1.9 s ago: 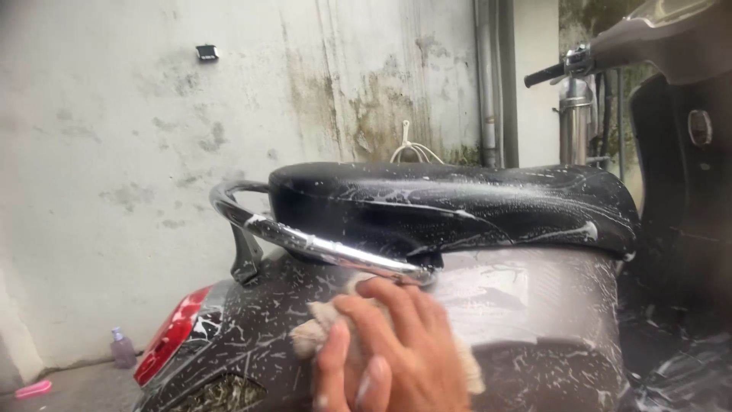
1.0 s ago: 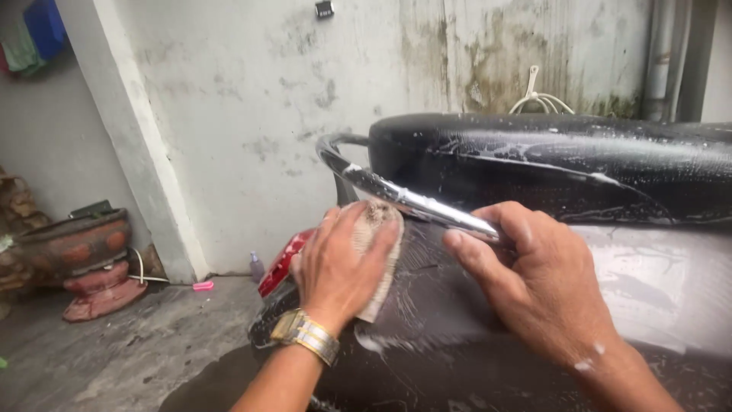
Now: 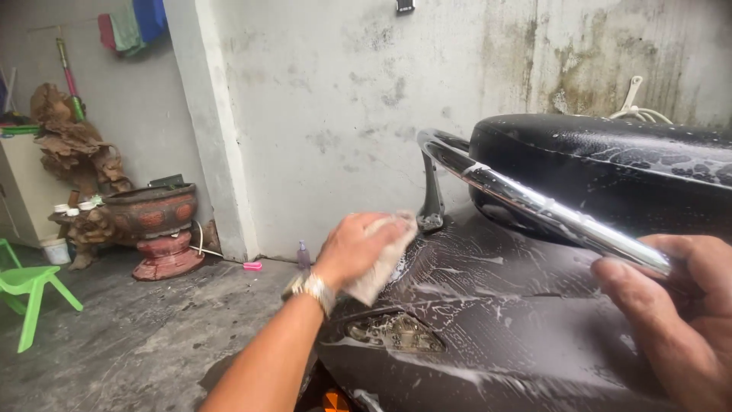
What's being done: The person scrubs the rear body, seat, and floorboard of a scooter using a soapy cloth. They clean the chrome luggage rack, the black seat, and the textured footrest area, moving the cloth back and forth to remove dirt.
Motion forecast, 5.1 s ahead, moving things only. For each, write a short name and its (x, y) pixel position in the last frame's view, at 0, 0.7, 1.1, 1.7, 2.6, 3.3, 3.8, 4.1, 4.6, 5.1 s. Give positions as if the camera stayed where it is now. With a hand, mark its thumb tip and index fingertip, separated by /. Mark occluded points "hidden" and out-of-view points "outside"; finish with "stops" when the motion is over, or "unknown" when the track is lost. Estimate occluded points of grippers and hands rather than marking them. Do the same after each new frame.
soapy beige cloth: (380, 254) (500, 325) (347, 349) (393, 323) (450, 310) (554, 389) (354, 353) (509, 380) (380, 262) (335, 277)
left hand: (407, 228)/(404, 222) (547, 312)/(507, 268) (361, 345)/(333, 306) (407, 301)/(385, 273) (472, 299)/(448, 248) outside/(546, 337) (355, 354)/(323, 332) outside/(523, 368) (388, 246)/(373, 224) (334, 254)/(337, 257)
right hand: (605, 270)/(622, 261) (594, 270)/(611, 273) (585, 261)/(605, 256) (588, 270)/(614, 278) (600, 283)/(620, 281) (643, 270)/(652, 286) (623, 268)/(636, 285) (604, 269)/(614, 272) (600, 254)/(612, 261) (606, 264)/(620, 277)

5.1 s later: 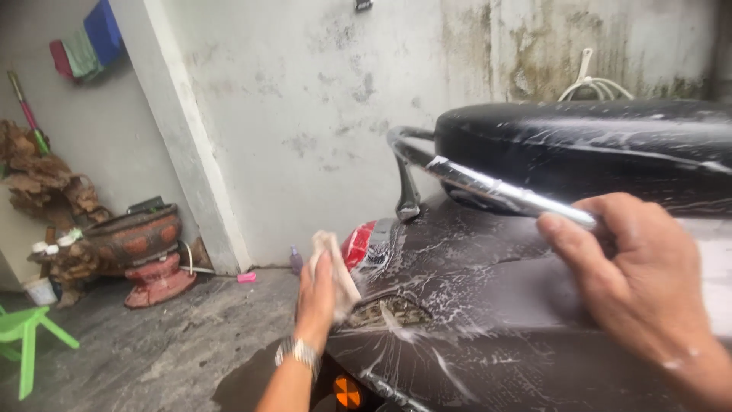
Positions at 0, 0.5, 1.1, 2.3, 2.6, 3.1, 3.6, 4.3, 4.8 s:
soapy beige cloth: (332, 271) (483, 277) (436, 391) (715, 284) outside outside outside outside outside
left hand: (328, 250)/(331, 253) (537, 309)/(481, 225) (468, 382)/(421, 389) (689, 322)/(688, 291) (693, 342)/(652, 264) (644, 222)/(626, 209) (620, 213)/(612, 209) (561, 190)/(564, 195) (583, 179)/(611, 208)
right hand: (551, 226)/(566, 235) (572, 227)/(560, 229) (563, 227)/(558, 237) (710, 341)/(695, 289) outside outside outside (695, 196)/(706, 133) outside

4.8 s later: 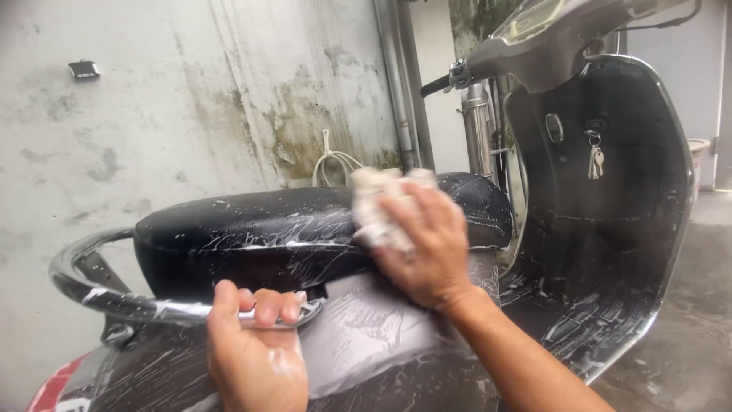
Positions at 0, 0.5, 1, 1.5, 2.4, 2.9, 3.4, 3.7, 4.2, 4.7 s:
soapy beige cloth: (389, 209) (257, 220) (160, 244) (411, 286) outside outside (499, 336) outside (391, 352) (494, 381)
left hand: (225, 285)/(249, 306) (240, 298)/(264, 293) (164, 340)/(178, 315) (223, 290)/(256, 303) outside/(198, 384) outside/(188, 384) outside/(180, 389) outside/(167, 398) outside/(164, 409) outside/(213, 364)
right hand: (380, 242)/(384, 202) (270, 262)/(248, 249) (181, 297)/(143, 274) (399, 317)/(408, 285) outside outside (494, 327)/(492, 311) outside (351, 408)/(379, 348) (469, 356)/(491, 338)

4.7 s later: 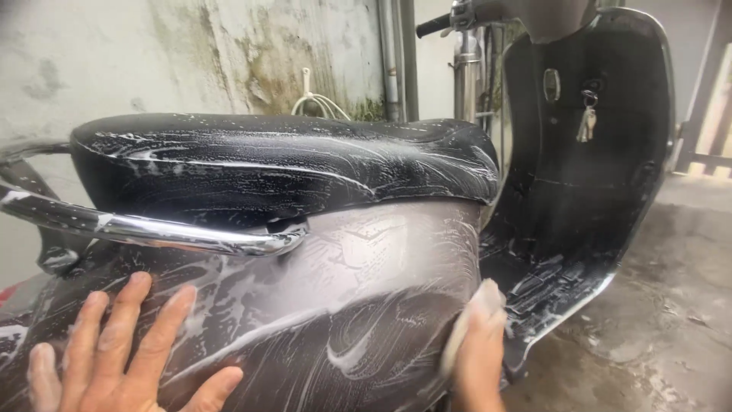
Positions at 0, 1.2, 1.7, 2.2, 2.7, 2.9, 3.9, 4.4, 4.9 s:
soapy beige cloth: (476, 318) (473, 283) outside (178, 340) (316, 146) (91, 141) (393, 130) (320, 152) (402, 218)
left hand: (238, 361)/(182, 288) (227, 360)/(173, 297) outside/(64, 336) outside (43, 271)/outside outside (101, 211)/(114, 222) (119, 218)/(124, 235) (183, 245)/(159, 227)
right hand: (455, 294)/(475, 279) (473, 262)/(480, 242) outside outside/(120, 361) (291, 218)/(294, 154) (94, 189)/(62, 142) (366, 160)/(364, 120) (328, 196)/(315, 134) (395, 261)/(395, 227)

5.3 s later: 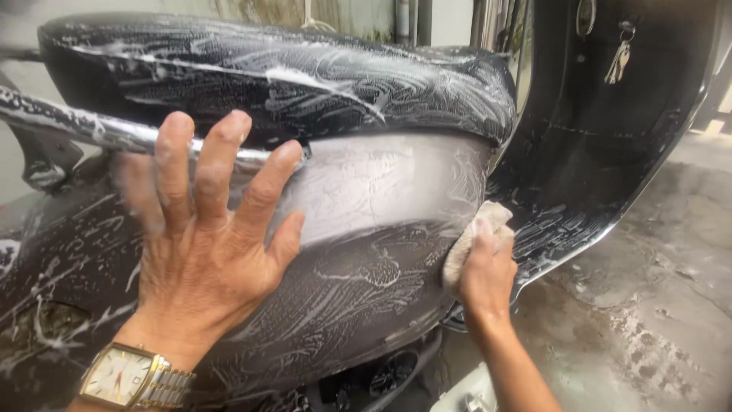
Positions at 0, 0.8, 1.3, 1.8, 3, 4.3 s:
soapy beige cloth: (476, 240) (404, 353) (411, 352) (398, 343) (494, 231) (526, 277)
left hand: (297, 220)/(289, 151) outside/(268, 392) outside (262, 407)/(285, 372) (414, 353)/(385, 363) (514, 275)/(503, 272)
right hand: (477, 225)/(477, 228) (435, 337)/(418, 335) (420, 340)/(424, 338) (398, 343)/(418, 324) (496, 229)/(502, 224) (517, 284)/(506, 279)

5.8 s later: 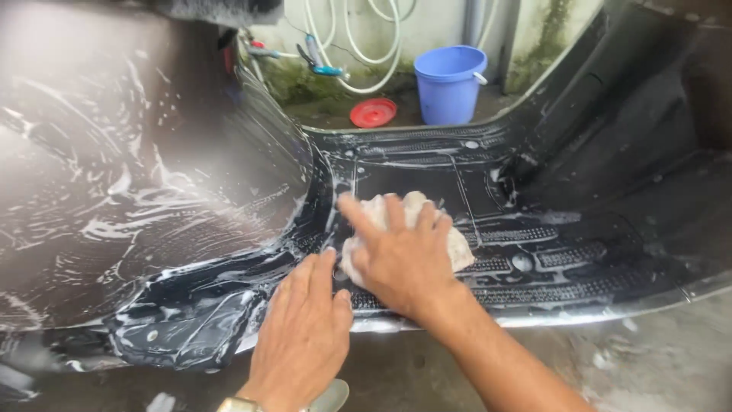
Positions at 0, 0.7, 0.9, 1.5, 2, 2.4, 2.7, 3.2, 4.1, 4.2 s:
soapy beige cloth: (403, 235) (447, 210) (491, 223) (466, 248) (364, 159) (429, 192) (483, 218) (490, 220) (212, 173) (191, 138)
left hand: (342, 297)/(328, 254) (352, 300)/(342, 260) (362, 293)/(354, 252) (374, 295)/(345, 250) (338, 244)/(344, 230) (357, 262)/(362, 238) (388, 287)/(365, 237) (363, 288)/(355, 250) (179, 285)/(116, 236) (172, 285)/(111, 236)
right hand: (352, 250)/(350, 202) (404, 227)/(414, 200) (442, 255)/(445, 212) (426, 266)/(437, 218) (334, 172)/(346, 150) (400, 212)/(413, 176) (454, 240)/(465, 190) (437, 228)/(455, 187) (178, 191)/(207, 144) (172, 161)/(195, 122)

